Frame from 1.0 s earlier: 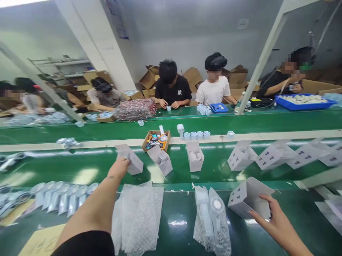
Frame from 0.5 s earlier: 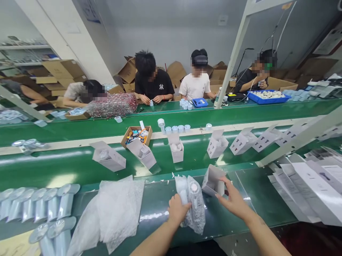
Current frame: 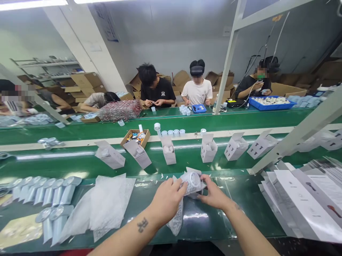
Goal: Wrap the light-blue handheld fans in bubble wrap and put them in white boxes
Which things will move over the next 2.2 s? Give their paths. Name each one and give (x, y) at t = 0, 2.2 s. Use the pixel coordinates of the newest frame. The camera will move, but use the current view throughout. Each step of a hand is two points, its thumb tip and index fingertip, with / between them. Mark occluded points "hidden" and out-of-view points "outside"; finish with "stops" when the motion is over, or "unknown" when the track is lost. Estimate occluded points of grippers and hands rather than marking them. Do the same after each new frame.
white box: (197, 185) (98, 152)
bubble-wrapped light-blue fan: (190, 182) (98, 152)
bubble-wrapped light-blue fan: (176, 217) (180, 193)
left hand: (178, 196)/(185, 186) (176, 207)/(177, 190)
right hand: (198, 197)/(197, 180) (209, 193)/(214, 175)

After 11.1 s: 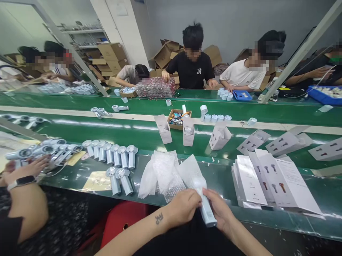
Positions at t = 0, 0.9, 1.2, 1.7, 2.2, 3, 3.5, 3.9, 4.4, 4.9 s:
light-blue handheld fan: (204, 201) (212, 179) (218, 178) stops
light-blue handheld fan: (125, 181) (123, 181) (147, 174) (201, 193) (193, 206) (213, 197) (198, 193) (201, 190) (202, 195) (199, 198)
bubble wrap bag: (191, 174) (212, 180) (218, 178) stops
bubble wrap bag: hidden hidden hidden (162, 171) (162, 172) (176, 171) (187, 168) (193, 165) (195, 191) (200, 197)
left hand: (196, 200)/(198, 204) (128, 183)/(124, 188) (146, 175)/(146, 187) (166, 184)/(168, 186) (171, 175)/(168, 178) (174, 160)/(174, 159) (187, 179)/(188, 183) (192, 191)/(192, 194) (204, 180)/(199, 184) (190, 227)/(203, 177)
right hand: (200, 190)/(204, 195) (208, 175)/(215, 171) (193, 174)/(197, 171) (197, 191)/(196, 186) (194, 213)/(182, 190) (213, 195)/(209, 187) (200, 192)/(195, 182) (197, 187)/(199, 181) (202, 188)/(202, 191) (205, 193)/(199, 194)

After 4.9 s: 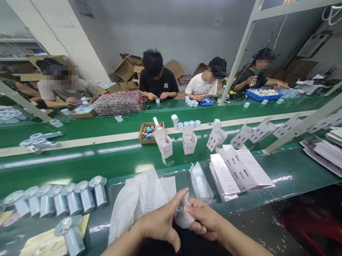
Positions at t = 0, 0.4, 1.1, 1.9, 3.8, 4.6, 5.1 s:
white box: (223, 174) (224, 179) (171, 185) (179, 182) (171, 192) (160, 143) (169, 144)
white box: hidden hidden (225, 183) (225, 183) (225, 183) (219, 179) (216, 171)
light-blue handheld fan: (184, 212) (177, 196) (158, 172) (177, 176) (172, 188) (166, 156) (163, 143)
bubble wrap bag: (183, 213) (177, 196) (157, 172) (177, 176) (172, 188) (166, 156) (163, 143)
left hand: (178, 253)/(184, 188) (178, 190)/(180, 195) (140, 163)/(139, 169) (171, 191)/(175, 173) (171, 199)/(173, 184) (158, 150)/(162, 151) (203, 201)/(206, 204)
right hand: (186, 207)/(183, 208) (205, 166)/(208, 157) (171, 198)/(172, 176) (169, 192)/(167, 182) (177, 202)/(171, 184) (213, 172)/(210, 165) (216, 169)/(213, 157)

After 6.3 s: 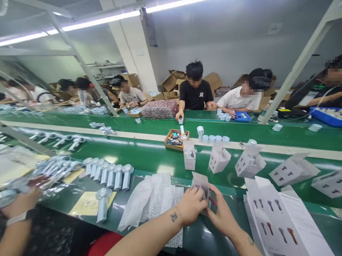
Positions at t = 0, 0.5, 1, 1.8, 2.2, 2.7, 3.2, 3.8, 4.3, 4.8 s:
white box: (201, 192) (166, 154) (176, 153) stops
light-blue handheld fan: (127, 176) (127, 176) (132, 192) (147, 250) (179, 244) (188, 241) (174, 250) (168, 246) (171, 246) outside
bubble wrap bag: hidden hidden hidden (134, 197) (142, 205) (159, 201) (160, 204) (156, 204) (156, 203) (139, 209)
left hand: (202, 206)/(201, 204) (165, 157)/(168, 156) unknown
right hand: (208, 207)/(210, 190) (162, 242)/(157, 220) (168, 211)/(169, 207) (141, 246)/(143, 216) (174, 238)/(172, 228) (186, 232)/(187, 228) (169, 251)/(173, 217) (168, 247)/(171, 212) (171, 236)/(173, 222) (171, 230)/(178, 225)

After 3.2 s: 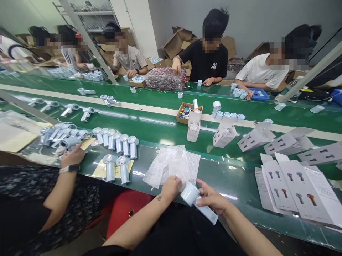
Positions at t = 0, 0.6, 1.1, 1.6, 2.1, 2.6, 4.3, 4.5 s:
light-blue handheld fan: (199, 203) (203, 200) (206, 200) (206, 207) (211, 198) (212, 195) (235, 174) (238, 175)
light-blue handheld fan: (123, 169) (123, 169) (123, 169) (123, 169) (123, 169) (123, 169) (137, 170) (199, 181)
bubble wrap bag: (181, 169) (192, 168) (194, 167) (181, 171) (201, 167) (203, 165) (236, 173) (238, 175)
left hand: (180, 184)/(182, 186) (187, 181)/(187, 182) (192, 174)/(189, 176) (192, 184)/(196, 192) (201, 184)/(200, 184) (194, 175)/(197, 178) (141, 171)/(141, 180) (191, 184)/(189, 191)
right hand: (197, 204)/(193, 180) (204, 202)/(197, 176) (204, 194)/(201, 184) (204, 190)/(204, 186) (209, 186)/(207, 190) (212, 183)/(209, 188) (221, 173)/(227, 172) (198, 167)/(196, 168)

